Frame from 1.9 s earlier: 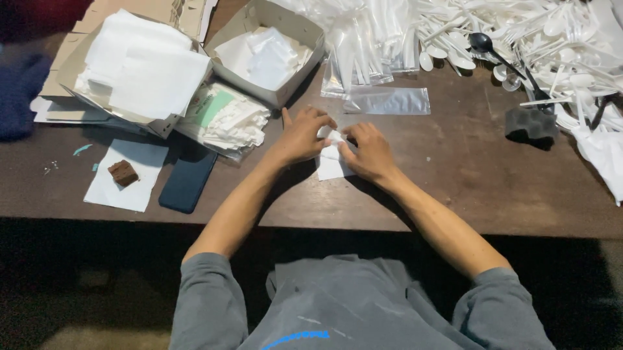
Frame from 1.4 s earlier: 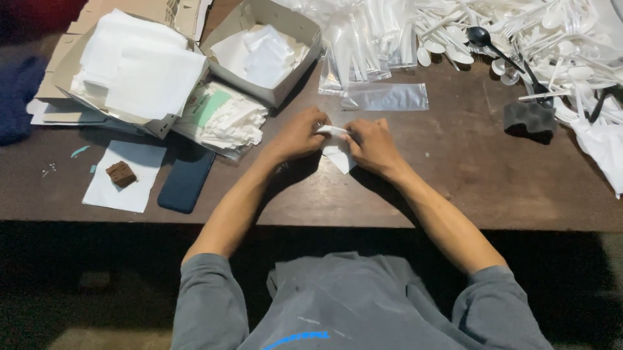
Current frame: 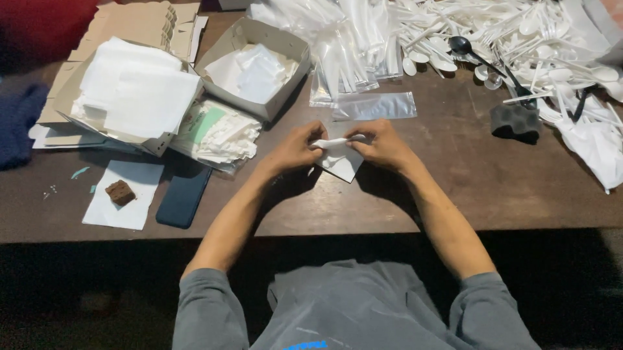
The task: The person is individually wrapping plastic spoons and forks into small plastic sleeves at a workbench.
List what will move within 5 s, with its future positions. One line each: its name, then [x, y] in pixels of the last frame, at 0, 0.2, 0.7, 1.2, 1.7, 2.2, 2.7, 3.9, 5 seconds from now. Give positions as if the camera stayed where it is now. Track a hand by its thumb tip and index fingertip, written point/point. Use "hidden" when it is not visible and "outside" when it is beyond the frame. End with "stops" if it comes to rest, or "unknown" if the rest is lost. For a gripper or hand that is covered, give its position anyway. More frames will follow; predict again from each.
white napkin wrapped around plastic cutlery: [339, 154] [339, 151] [337, 147] [342, 144] [339, 145] [340, 144] [338, 143] [340, 144] [400, 134]
left hand: [320, 152]/[328, 139] [325, 152]/[327, 140] [330, 147]/[329, 146] [335, 150]/[336, 138] [323, 153]/[328, 141] [324, 152]/[330, 139] [330, 137]/[333, 139] [332, 150]/[337, 138] [390, 139]/[395, 127]
right hand: [348, 144]/[343, 137] [352, 142]/[345, 135] [352, 141]/[346, 138] [343, 148]/[342, 137] [343, 149]/[340, 141] [350, 147]/[344, 139] [351, 146]/[346, 139] [347, 148]/[344, 139] [411, 136]/[409, 123]

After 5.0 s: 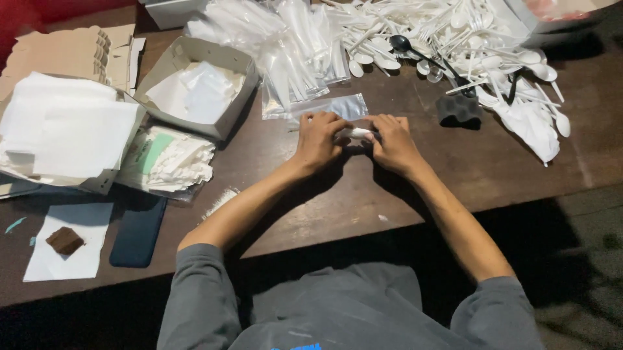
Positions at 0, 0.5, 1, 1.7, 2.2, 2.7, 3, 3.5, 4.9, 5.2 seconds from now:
white napkin wrapped around plastic cutlery: [357, 134] [369, 140] [363, 141] [378, 144] stops
clear plastic sleeve: [329, 108] [329, 108] [329, 108] [329, 108] [329, 108] [329, 108] [329, 108] [329, 108] [344, 95] [341, 111]
paper-wrapped toothpick: hidden hidden hidden hidden [194, 155] [204, 143] [278, 134] [318, 154] stops
left hand: [346, 141]/[349, 130] [361, 147]/[360, 144] [350, 133]/[346, 131] [173, 146]/[176, 137] [191, 159]/[188, 156] [196, 148]/[192, 146] [264, 132]/[262, 137] [306, 154]/[297, 150] [349, 107]/[344, 68] [351, 101]/[351, 88]
right hand: [366, 137]/[362, 123] [377, 147]/[377, 139] [373, 130]/[379, 124] [222, 168]/[217, 159] [204, 157]/[203, 151] [222, 139]/[222, 138] [291, 131]/[295, 127] [333, 155]/[333, 142] [336, 104]/[351, 75] [336, 109]/[361, 66]

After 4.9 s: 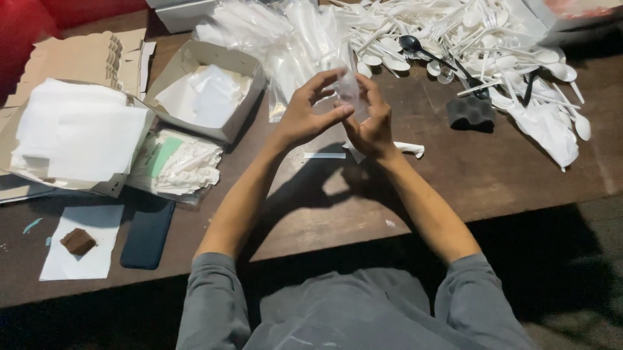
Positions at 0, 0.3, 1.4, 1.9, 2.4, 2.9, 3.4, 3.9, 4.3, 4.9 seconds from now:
clear plastic sleeve: [347, 97] [344, 112] [341, 118] [344, 109] [336, 94] [336, 96] [332, 107] [335, 115] [334, 120] [323, 124]
left hand: [351, 109]/[346, 70] [353, 103]/[353, 89] [325, 127]/[334, 105] [319, 127]/[326, 111] [301, 109]/[302, 88] [288, 92]/[289, 84] [339, 132]/[345, 78] [340, 132]/[342, 105] [346, 125]/[343, 98] [336, 98]/[338, 98]
right hand: [338, 106]/[353, 77] [338, 111]/[363, 68] [370, 87]/[374, 102] [366, 95]/[376, 104] [372, 89]/[377, 75] [372, 86]/[381, 89] [347, 106]/[353, 82] [364, 98]/[361, 87] [356, 105]/[354, 98] [354, 120]/[348, 104]

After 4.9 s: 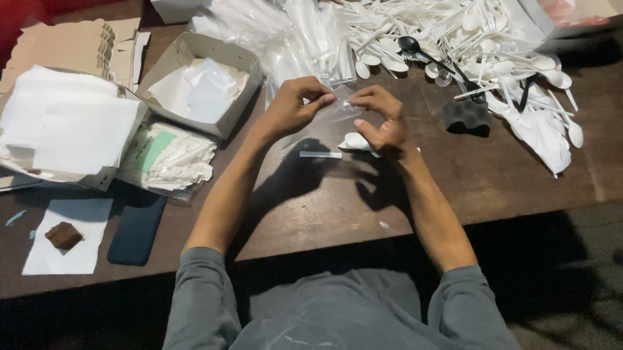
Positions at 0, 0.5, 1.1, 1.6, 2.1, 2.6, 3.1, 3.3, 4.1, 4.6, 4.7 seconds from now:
white napkin wrapped around plastic cutlery: [365, 144] [365, 144] [365, 144] [365, 144] [366, 142] [364, 139] [398, 84] [407, 80] [408, 83] [370, 97] [366, 101]
clear plastic sleeve: [321, 122] [320, 120] [310, 125] [318, 125] [316, 131] [316, 130] [321, 132] [322, 143] [323, 145] [330, 141] [331, 141]
left hand: [335, 97]/[337, 97] [335, 97]/[335, 91] [331, 95]/[331, 95] [333, 105]/[331, 102] [333, 116]/[334, 111] [335, 115]/[333, 111] [346, 111]/[339, 104] [344, 111]/[334, 104] [355, 136]/[350, 95] [358, 138]/[358, 99] [360, 138]/[360, 95]
right hand: [352, 120]/[347, 103] [345, 111]/[349, 118] [337, 122]/[343, 123] [372, 99]/[371, 94] [360, 145]/[367, 133] [363, 140]/[367, 133] [401, 83]/[411, 75] [412, 76]/[433, 59] [420, 78]/[463, 59] [380, 88]/[411, 57] [379, 87]/[402, 65]

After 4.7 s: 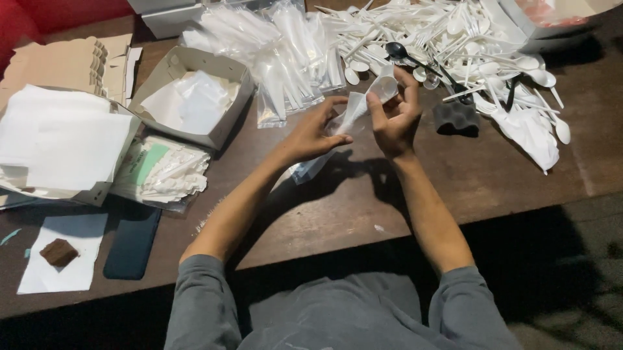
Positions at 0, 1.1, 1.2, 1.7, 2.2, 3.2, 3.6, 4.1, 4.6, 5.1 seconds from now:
white napkin wrapped around plastic cutlery: [356, 109] [333, 135] [334, 134] [331, 148] [337, 140] [340, 140] [316, 136] [270, 176] [270, 173] [278, 172]
clear plastic sleeve: [325, 148] [326, 141] [327, 141] [329, 150] [336, 142] [338, 141] [315, 137] [268, 178] [270, 175] [279, 173]
paper-wrapped toothpick: [318, 167] [318, 167] [318, 167] [318, 167] [318, 167] [318, 167] [318, 167] [292, 170] [307, 148] [304, 142]
left hand: [354, 144]/[352, 102] [343, 133]/[351, 92] [342, 132]/[348, 93] [341, 127]/[348, 90] [347, 143]/[347, 84] [341, 148]/[340, 125] [318, 137]/[312, 129] [276, 176]/[274, 162] [280, 159]/[284, 149] [290, 160]/[295, 150]
right hand: [370, 94]/[392, 72] [349, 114]/[359, 104] [357, 110]/[362, 107] [349, 117]/[350, 115] [354, 107]/[364, 112] [363, 102]/[370, 81] [378, 89]/[377, 87] [312, 164]/[319, 161] [337, 141]/[337, 140] [337, 137]/[334, 134]

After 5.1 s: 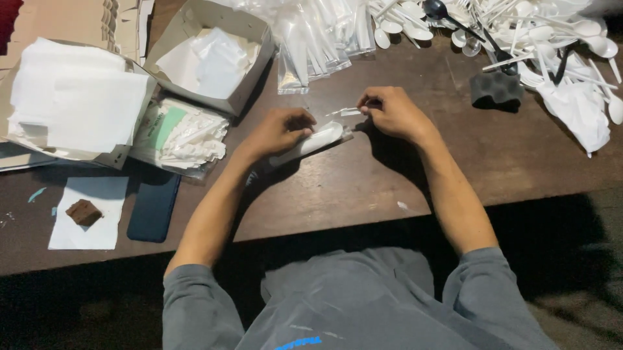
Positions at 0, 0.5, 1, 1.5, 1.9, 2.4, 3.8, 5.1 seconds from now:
white napkin wrapped around plastic cutlery: [310, 145] [312, 158] [312, 158] [312, 158] [312, 158] [312, 158] [320, 148] [321, 148]
clear plastic sleeve: [309, 146] [310, 159] [310, 159] [310, 159] [310, 159] [310, 159] [320, 147] [320, 148]
paper-wrapped toothpick: [346, 113] [335, 118] [335, 119] [337, 129] [335, 127] [335, 128] hidden hidden
left hand: [312, 130]/[317, 121] [322, 132]/[324, 110] [324, 129]/[326, 111] [323, 125]/[324, 113] [324, 126]/[325, 112] [325, 125]/[326, 113] [319, 128]/[321, 100] [321, 132]/[329, 99]
right hand: [362, 108]/[359, 105] [353, 114]/[345, 94] [353, 111]/[347, 91] [354, 115]/[341, 94] [356, 117]/[341, 98] [355, 121]/[338, 109] [349, 109]/[343, 74] [352, 100]/[361, 70]

